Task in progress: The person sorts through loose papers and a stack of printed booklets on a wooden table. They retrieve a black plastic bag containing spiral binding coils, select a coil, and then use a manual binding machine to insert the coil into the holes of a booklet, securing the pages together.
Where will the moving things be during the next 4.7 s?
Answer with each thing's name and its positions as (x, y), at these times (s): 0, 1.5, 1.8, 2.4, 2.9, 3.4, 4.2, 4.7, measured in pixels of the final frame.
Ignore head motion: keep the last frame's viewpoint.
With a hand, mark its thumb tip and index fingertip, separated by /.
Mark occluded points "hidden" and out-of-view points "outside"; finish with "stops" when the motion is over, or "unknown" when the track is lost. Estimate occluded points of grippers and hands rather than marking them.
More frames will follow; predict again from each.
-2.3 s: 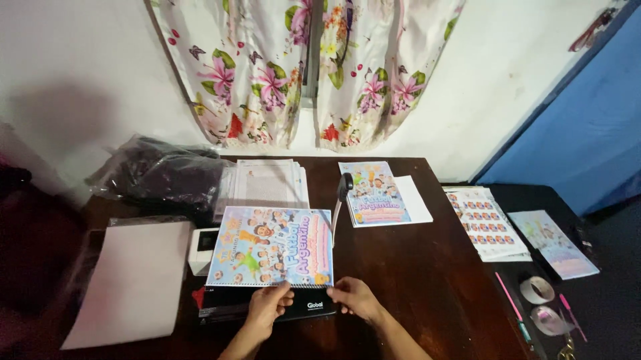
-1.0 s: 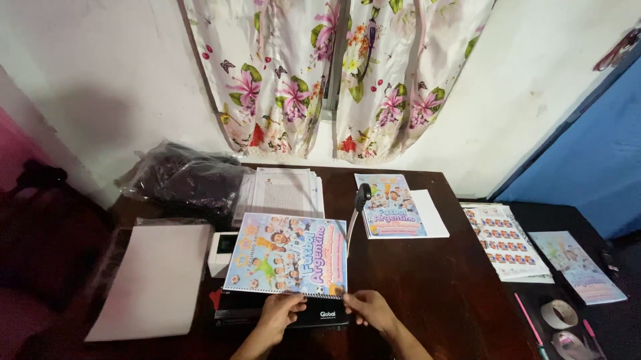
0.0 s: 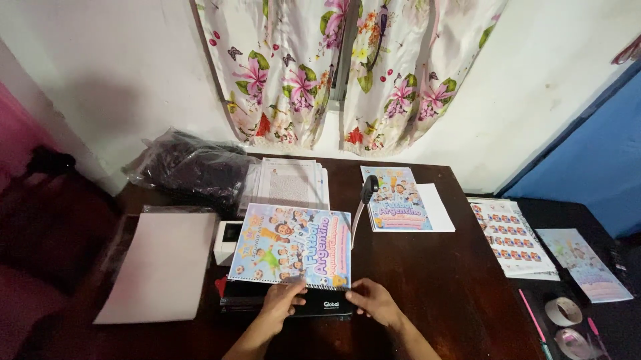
left hand: (302, 281)/(301, 291) (297, 281)/(297, 283) (296, 280)/(297, 282) (294, 276)/(295, 288) (297, 279)/(296, 282) (294, 276)/(294, 285) (291, 278)/(290, 284) (287, 276)/(289, 280)

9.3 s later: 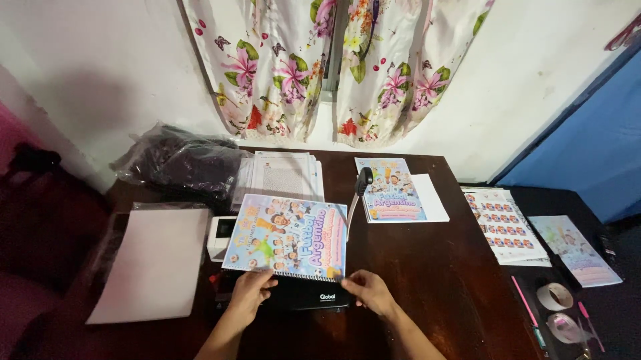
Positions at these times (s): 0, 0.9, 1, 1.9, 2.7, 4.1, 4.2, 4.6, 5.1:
left hand: (268, 269)/(270, 274) (268, 273)/(270, 278) (267, 273)/(269, 281) (266, 272)/(267, 278) (262, 272)/(264, 278) (255, 268)/(258, 279) (255, 270)/(257, 276) stops

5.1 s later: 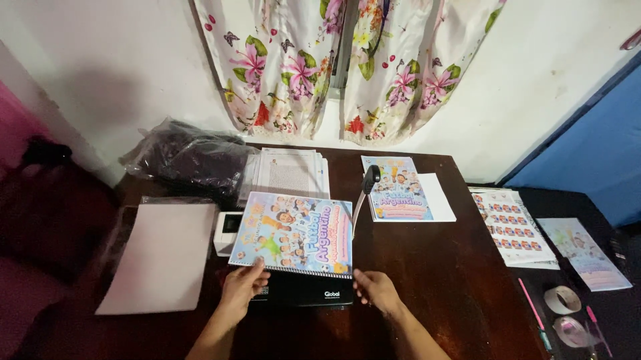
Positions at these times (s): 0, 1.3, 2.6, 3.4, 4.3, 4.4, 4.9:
left hand: (260, 265)/(263, 268) (256, 263)/(258, 263) (254, 263)/(255, 267) (252, 265)/(252, 270) (246, 265)/(246, 263) (246, 264)/(247, 264) (247, 259)/(248, 269)

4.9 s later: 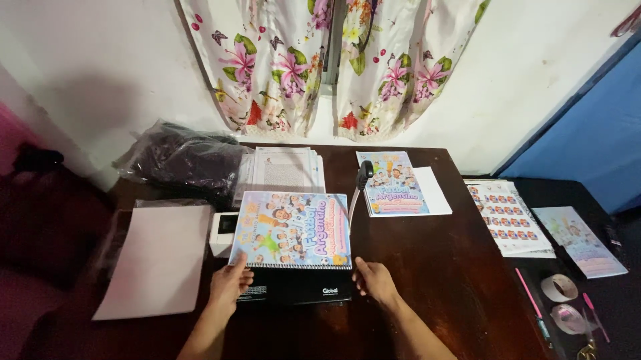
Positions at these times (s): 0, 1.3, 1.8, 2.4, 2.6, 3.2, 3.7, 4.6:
right hand: (355, 261)/(355, 279) (348, 273)/(351, 274) (351, 268)/(351, 276) (346, 270)/(347, 277) (352, 262)/(350, 280) (346, 275)/(349, 281) (349, 269)/(351, 281) (350, 267)/(352, 280)

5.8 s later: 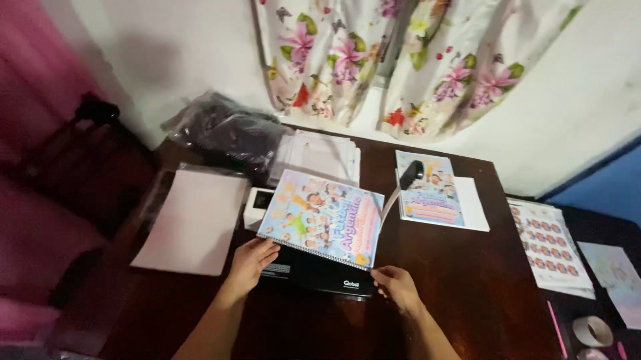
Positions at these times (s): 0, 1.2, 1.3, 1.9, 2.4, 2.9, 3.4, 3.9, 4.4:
colorful Futbol Argentino booklet: (324, 218) (326, 219) (329, 209) (355, 307) (366, 284) (365, 292) (368, 286) (371, 292) (365, 305)
black spiral binding coil: (312, 252) (318, 249) (314, 241) (342, 244) (351, 253) (354, 265) (285, 276) (361, 267) (361, 265)
left hand: (266, 241)/(269, 239) (284, 224)/(287, 222) (299, 215)/(300, 212) (359, 252)/(361, 234) (367, 264)/(363, 248) (368, 269)/(370, 257) (375, 264)/(375, 262) (373, 274)/(369, 260) (374, 279)/(366, 259)
right hand: (372, 270)/(372, 275) (372, 271)/(379, 273) (373, 262)/(384, 253) (376, 246)/(385, 239) (380, 276)/(399, 257) (384, 279)/(395, 263) (389, 279)/(396, 266) (392, 288)/(405, 258) (392, 284)/(395, 271)

